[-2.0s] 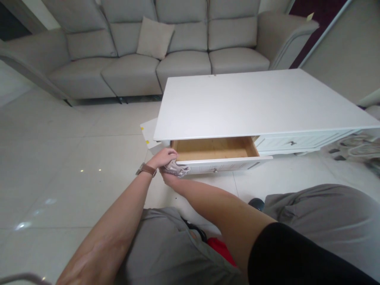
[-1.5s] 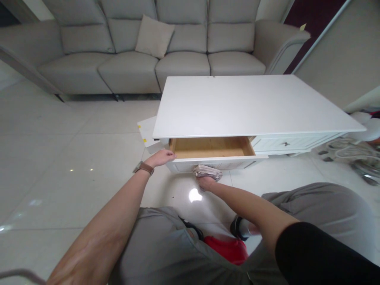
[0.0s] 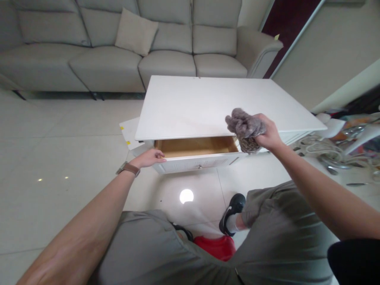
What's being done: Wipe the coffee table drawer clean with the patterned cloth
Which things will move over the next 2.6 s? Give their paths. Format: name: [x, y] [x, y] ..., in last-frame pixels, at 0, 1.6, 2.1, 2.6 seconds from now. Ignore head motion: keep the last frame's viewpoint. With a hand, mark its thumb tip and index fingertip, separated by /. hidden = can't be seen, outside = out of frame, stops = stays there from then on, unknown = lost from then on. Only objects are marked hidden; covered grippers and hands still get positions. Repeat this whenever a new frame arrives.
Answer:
gray-brown patterned cloth: [245, 129] [242, 163] [225, 169] [236, 163]
left hand: [167, 161]/[165, 159] [169, 161]/[166, 163] [168, 161]/[163, 165] [166, 161]/[161, 167]
right hand: [245, 134]/[243, 124] [243, 162]/[242, 163] [229, 163]/[229, 165] [236, 158]/[236, 158]

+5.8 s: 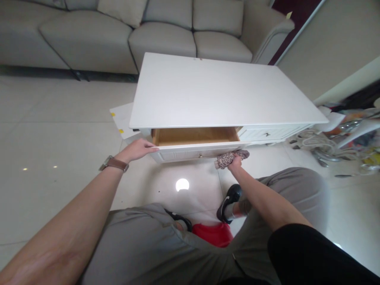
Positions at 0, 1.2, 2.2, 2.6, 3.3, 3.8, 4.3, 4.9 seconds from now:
gray-brown patterned cloth: [232, 158] [259, 135] [231, 141] [231, 141] [232, 140] [228, 142] [179, 145] [175, 139]
left hand: [160, 149]/[157, 152] [155, 149]/[155, 150] [157, 151]/[155, 150] [157, 152]/[156, 151] [171, 148]/[171, 151] [144, 142]/[147, 139] [145, 141]/[148, 140] [148, 142]/[149, 142]
right hand: [234, 149]/[231, 151] [252, 135]/[253, 133] [221, 148]/[223, 139] [221, 149]/[222, 139] [222, 147]/[224, 139] [219, 146]/[219, 138] [172, 154]/[168, 143] [167, 148]/[164, 140]

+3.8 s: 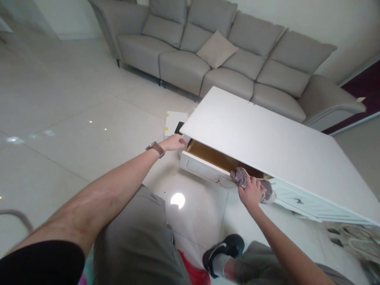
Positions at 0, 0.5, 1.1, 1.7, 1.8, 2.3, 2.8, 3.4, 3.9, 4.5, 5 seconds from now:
gray-brown patterned cloth: [253, 184] [207, 163] [206, 156] [207, 157] [210, 158] [259, 181] [231, 169] [195, 153] [231, 174] [280, 202] [251, 196]
left hand: [183, 146]/[186, 145] [185, 146]/[186, 146] [187, 148]/[186, 148] [191, 151]/[188, 151] [191, 152]/[188, 151] [193, 153]/[188, 151] [185, 152]/[186, 152] [180, 141]/[182, 141] [194, 150]/[192, 152] [192, 152]/[192, 152] [216, 163]/[214, 156]
right hand: [241, 182]/[244, 176] [198, 166]/[199, 156] [197, 160]/[197, 152] [198, 159]/[199, 150] [202, 162]/[203, 152] [251, 183]/[253, 174] [223, 173]/[227, 165] [186, 157]/[183, 153] unknown

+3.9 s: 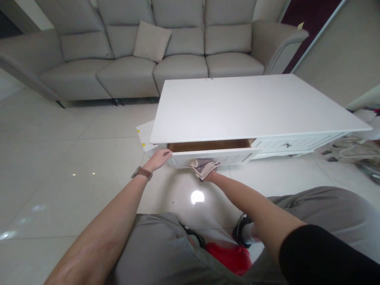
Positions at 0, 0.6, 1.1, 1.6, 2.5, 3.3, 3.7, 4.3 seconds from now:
gray-brown patterned cloth: [218, 156] [270, 157] [239, 167] [217, 172] [215, 168] [256, 109] [255, 119] [255, 120]
left hand: [172, 153]/[173, 155] [172, 155]/[173, 155] [192, 157]/[190, 150] [219, 167]/[215, 162] [215, 165]/[210, 158] [208, 161]/[205, 161] [191, 160]/[186, 155] [171, 152]/[171, 136]

